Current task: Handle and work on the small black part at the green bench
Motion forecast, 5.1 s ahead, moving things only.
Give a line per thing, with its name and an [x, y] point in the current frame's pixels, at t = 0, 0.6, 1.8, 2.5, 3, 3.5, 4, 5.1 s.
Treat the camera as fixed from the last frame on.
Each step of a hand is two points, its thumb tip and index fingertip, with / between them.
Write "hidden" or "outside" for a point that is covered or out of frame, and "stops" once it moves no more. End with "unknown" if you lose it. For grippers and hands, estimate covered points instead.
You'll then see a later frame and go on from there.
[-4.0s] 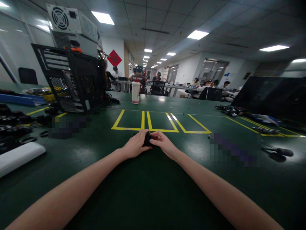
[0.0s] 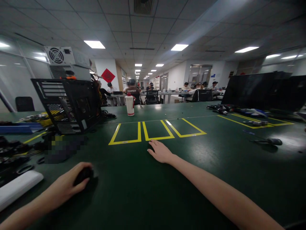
small black plastic part: [85, 175] [146, 147] stops
left hand: [90, 177]/[97, 168] [149, 152]/[151, 141] [149, 157]/[148, 141] stops

